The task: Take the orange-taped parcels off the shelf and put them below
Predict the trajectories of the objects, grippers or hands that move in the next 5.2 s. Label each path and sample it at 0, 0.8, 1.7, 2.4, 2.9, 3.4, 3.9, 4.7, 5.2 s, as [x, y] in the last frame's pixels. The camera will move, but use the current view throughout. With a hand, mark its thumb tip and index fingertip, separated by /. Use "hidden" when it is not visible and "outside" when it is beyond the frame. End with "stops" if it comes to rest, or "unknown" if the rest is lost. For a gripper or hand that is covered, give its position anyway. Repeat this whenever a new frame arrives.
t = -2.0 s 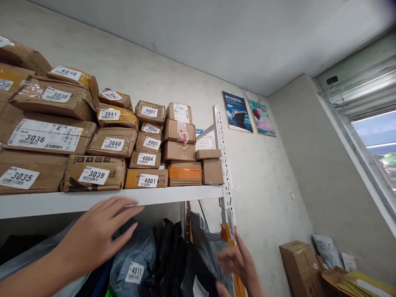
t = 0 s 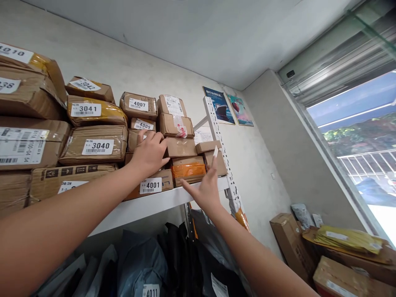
white 4004 label sticker: [216, 153] [253, 235] hidden hidden hidden hidden hidden hidden [253, 237]
left hand: [167, 155]/[167, 142] [163, 153]/[163, 149] [168, 156]/[166, 138] [165, 153]/[170, 138] [167, 152]/[169, 138] [165, 151]/[169, 137] [164, 149]/[167, 134] stops
right hand: [183, 178]/[212, 156] [248, 227]/[250, 229] [172, 173]/[200, 155] [171, 176]/[199, 153] [171, 173]/[203, 151] [173, 173]/[195, 158] [176, 173]/[202, 154] [181, 176]/[209, 149] [188, 158]/[213, 142]

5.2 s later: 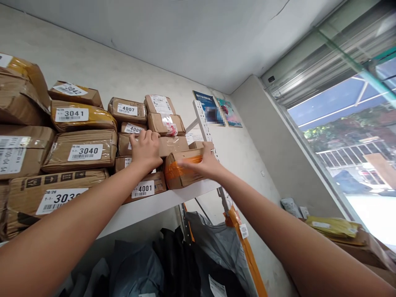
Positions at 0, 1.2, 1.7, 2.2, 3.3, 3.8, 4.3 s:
orange-taped cardboard parcel: [184, 168] [188, 168] [183, 170] [187, 167] [229, 168] [234, 96] [234, 93]
flat brown Huairo box: [173, 145] [175, 146] [174, 145] [174, 143] [174, 155] [179, 155] [183, 156]
left hand: [155, 154]/[157, 138] [156, 153]/[157, 137] [156, 153]/[158, 137] [156, 152]/[159, 134] [156, 160]/[161, 143] [161, 163]/[163, 144] [164, 171]/[168, 151]
right hand: [180, 159]/[204, 143] [199, 145]/[208, 145] [196, 181]/[182, 151] [204, 180]/[188, 147] [253, 180]/[245, 137] [264, 96]/[244, 93] [260, 104]/[246, 99]

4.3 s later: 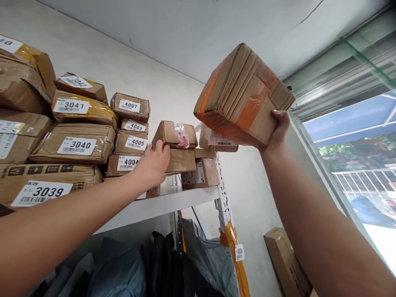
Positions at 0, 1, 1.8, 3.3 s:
orange-taped cardboard parcel: [243, 99] [236, 96] [232, 99] [268, 81]
flat brown Huairo box: [180, 161] [181, 162] [182, 179] [181, 182]
left hand: [159, 174]/[165, 154] [155, 172]/[166, 147] [168, 188]/[170, 168] [208, 150]/[212, 115]
right hand: [271, 114]/[256, 106] [263, 106]/[258, 104] [259, 105]/[255, 105] [298, 113]/[287, 114]

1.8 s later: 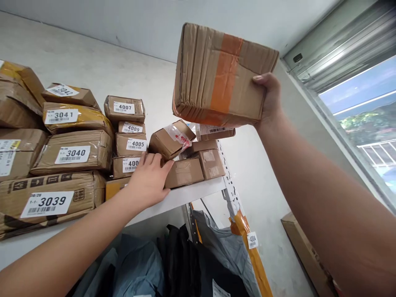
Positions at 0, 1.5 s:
orange-taped cardboard parcel: [224, 77] [263, 45]
small box with white shipping label: [215, 131] [219, 120]
left hand: [169, 184]/[169, 163] [207, 139]/[206, 100]
right hand: [256, 78]/[253, 79] [305, 79]/[291, 82]

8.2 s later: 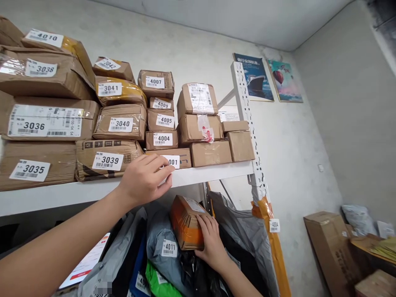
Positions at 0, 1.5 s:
orange-taped cardboard parcel: [188, 222] [167, 228]
left hand: [169, 172]/[172, 171] [186, 141]/[185, 110]
right hand: [201, 247]/[195, 217] [193, 156]/[224, 138]

